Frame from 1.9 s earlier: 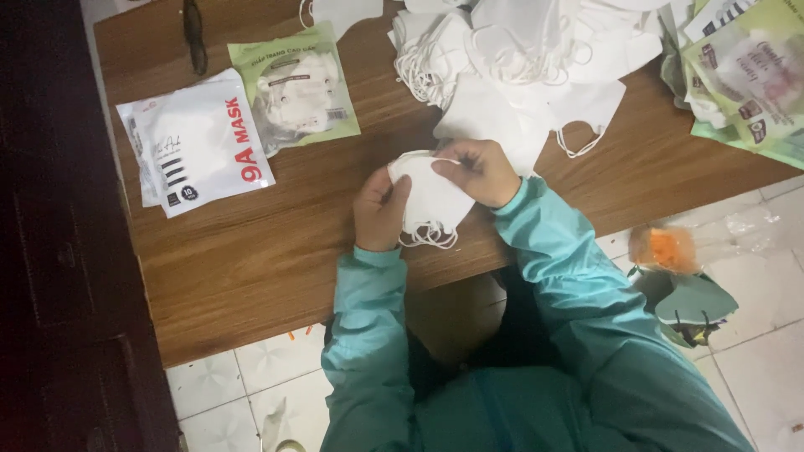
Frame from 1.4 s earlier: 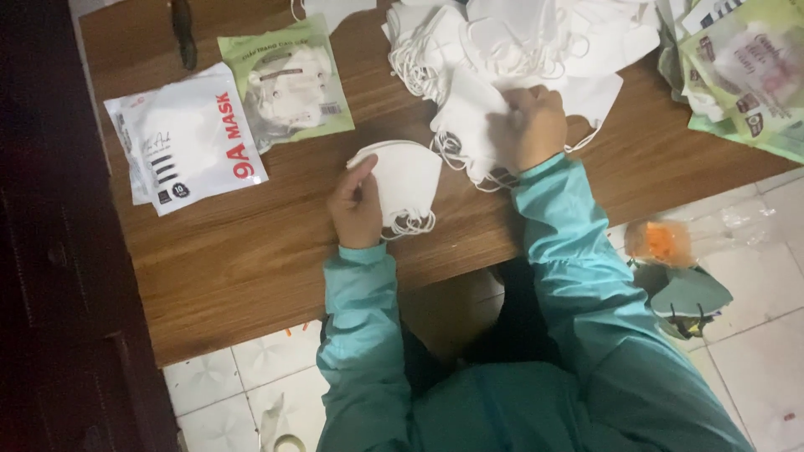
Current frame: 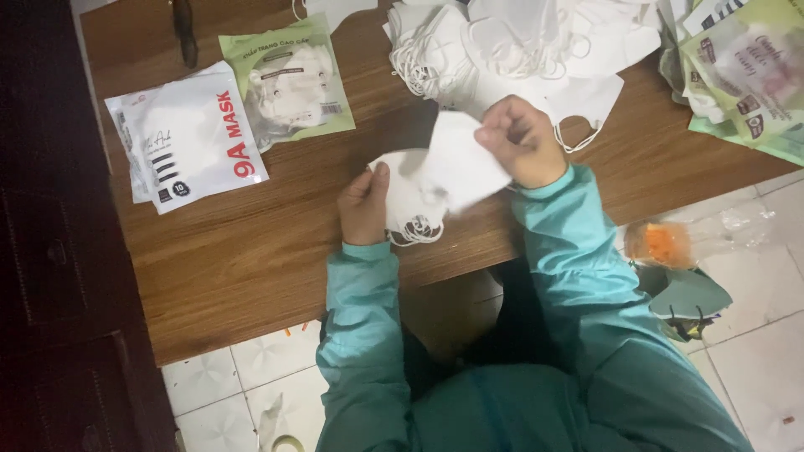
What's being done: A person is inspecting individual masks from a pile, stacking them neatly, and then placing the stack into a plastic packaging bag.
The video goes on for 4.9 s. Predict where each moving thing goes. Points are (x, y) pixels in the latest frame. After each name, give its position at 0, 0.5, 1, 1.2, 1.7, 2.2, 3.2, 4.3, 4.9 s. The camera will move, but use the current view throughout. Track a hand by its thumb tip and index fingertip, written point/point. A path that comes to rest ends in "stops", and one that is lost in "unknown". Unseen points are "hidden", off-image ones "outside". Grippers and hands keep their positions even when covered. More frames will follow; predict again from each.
stack of white masks: (406, 191) (429, 202) (422, 195) (417, 191) (428, 195) (419, 193) (424, 198) (438, 205) (431, 203)
white folded mask: (462, 161) (432, 194) hidden hidden hidden hidden hidden hidden hidden
white folded mask: hidden (481, 137) (489, 133) (494, 135) (432, 184) (421, 182) hidden hidden hidden
white folded mask: hidden hidden hidden hidden (504, 123) (487, 141) (427, 190) hidden hidden
white folded mask: hidden hidden hidden hidden hidden hidden (468, 143) (441, 194) (434, 190)
left hand: (386, 167)/(391, 172) (400, 171)/(402, 176) (385, 167)/(387, 174) (378, 163)/(382, 174) (400, 167)/(400, 157) (386, 162)/(373, 147) (388, 166)/(393, 163) (405, 172)/(409, 167) (401, 170)/(403, 166)
right hand: (471, 137)/(475, 131) (488, 128)/(491, 112) (507, 115)/(511, 99) (501, 120)/(509, 116) (441, 163)/(445, 154) (502, 125)/(506, 106) (467, 136)/(465, 122) (438, 172)/(442, 169) outside

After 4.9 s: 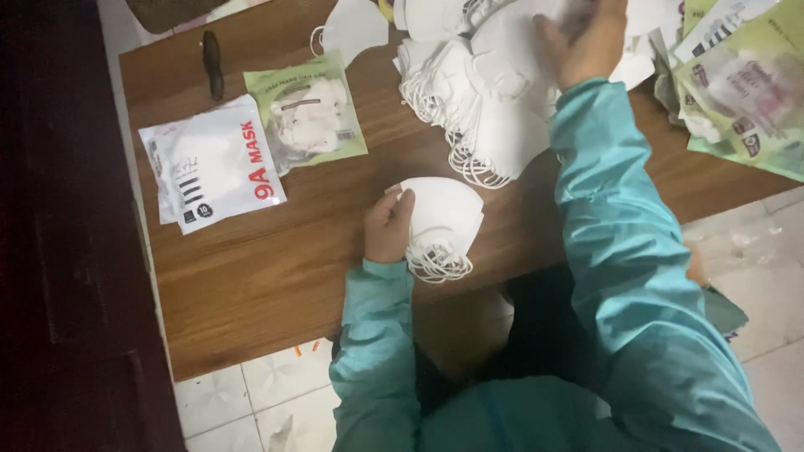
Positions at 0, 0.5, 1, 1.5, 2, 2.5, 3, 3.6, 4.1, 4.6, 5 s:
stack of white masks: (440, 222) (446, 220) (447, 220) (449, 222) (451, 224) (447, 221) (443, 214) (443, 208) (442, 211) (448, 216) (433, 205)
bundle of white masks: (519, 48) (538, 66) (514, 123) (505, 120) stops
white folded mask: hidden hidden hidden hidden hidden (508, 137) (514, 130) (441, 186) (459, 191) (446, 202) (428, 188)
left hand: (410, 191)/(412, 187) (417, 189)/(423, 197) (418, 189)/(419, 192) (420, 191)/(418, 190) (423, 194)/(421, 190) (408, 190)/(417, 187) (400, 188)/(410, 198) (400, 180)/(407, 176) (387, 181)/(398, 166) (417, 190)/(412, 170) (386, 188)/(387, 169)
right hand: (542, 14)/outside (564, 54)/(607, 18) (529, 116)/(559, 86) (508, 120)/(531, 84) (504, 126)/(505, 86) (508, 127)/(520, 91) (537, 105)/(544, 103) (451, 161)/(458, 155) (461, 175)/(463, 166) (450, 176)/(452, 169) (509, 143)/(521, 92)

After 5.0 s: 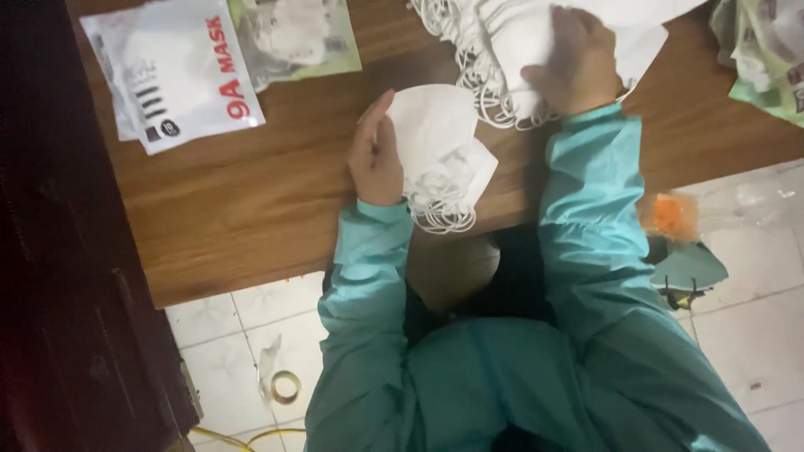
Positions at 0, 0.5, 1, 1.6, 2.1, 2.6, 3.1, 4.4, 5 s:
stack of white masks: (437, 144) (444, 145) (443, 153) (448, 161) (452, 161) (452, 159) (449, 156) (459, 165) (450, 152)
white folded mask: (528, 58) (528, 58) (531, 62) (466, 137) (458, 145) (456, 140) (452, 138) hidden hidden
white folded mask: hidden hidden hidden hidden (530, 62) (528, 66) (532, 54) (463, 154) (451, 130)
left hand: (383, 120)/(386, 96) (417, 127)/(419, 111) (415, 128)/(421, 113) (421, 124)/(425, 113) (408, 124)/(420, 119) (411, 127)/(427, 133) (409, 126)/(414, 150) (426, 132)/(433, 123) (408, 127)/(417, 145)
right hand: (530, 73)/(556, 6) (535, 73)/(560, 14) (545, 64)/(563, 13) (478, 111)/(484, 99) (531, 62)/(571, 8) (551, 49)/(559, 20) (574, 32)/(575, 30) (537, 62)/(572, 10) (568, 42)/(585, 42)

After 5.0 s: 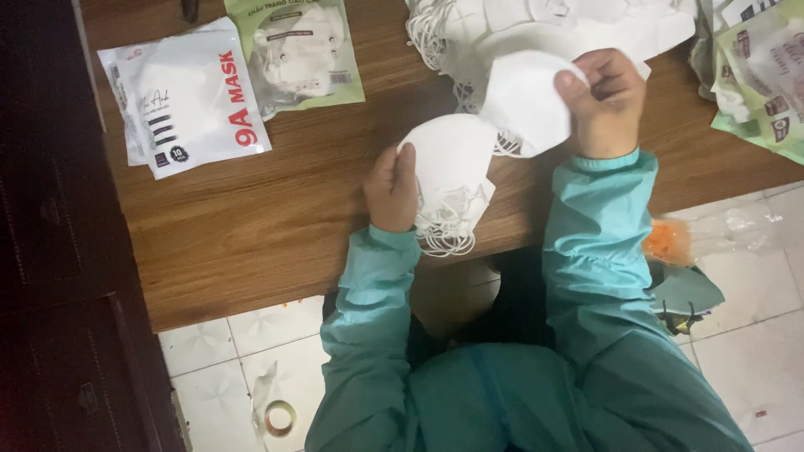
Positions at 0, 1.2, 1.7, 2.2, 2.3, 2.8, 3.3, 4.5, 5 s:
stack of white masks: (448, 173) (453, 176) (451, 172) (443, 168) (444, 168) (453, 174) (449, 175) (397, 161) (426, 157)
white folded mask: (529, 100) (453, 154) (450, 148) (437, 142) (438, 142) hidden hidden hidden hidden
white folded mask: hidden (524, 90) (524, 90) (535, 84) (531, 92) (460, 149) (449, 157) hidden hidden
small bundle of white masks: hidden hidden hidden hidden hidden hidden hidden (499, 117) (538, 72)
left hand: (408, 150)/(416, 167) (413, 151)/(416, 141) (410, 152)/(409, 130) (407, 149)/(410, 135) (409, 148)/(410, 135) (416, 146)/(419, 132) (407, 143)/(415, 138) (348, 141)/(356, 136) (387, 140)/(394, 141)
right hand: (556, 74)/(571, 74) (521, 97)/(557, 53) (531, 92)/(569, 48) (565, 59)/(583, 58) (565, 67)/(581, 59) (470, 113)/(482, 102) (455, 128)/(462, 114) (495, 132)/(502, 61) (542, 77)/(580, 22)

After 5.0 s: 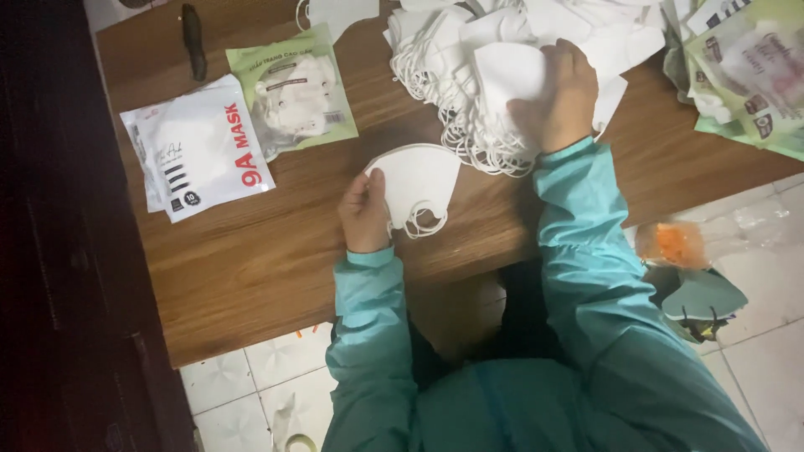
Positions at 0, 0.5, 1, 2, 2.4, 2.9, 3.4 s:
white folded mask: (511, 80) (444, 167) (423, 181) (415, 174) stops
right hand: (520, 101)/(548, 50) (440, 184)/(447, 146) (420, 196)/(433, 149) (504, 107)/(554, 49) (510, 106)/(554, 45) (517, 98)/(548, 47) (526, 82)/(538, 64)

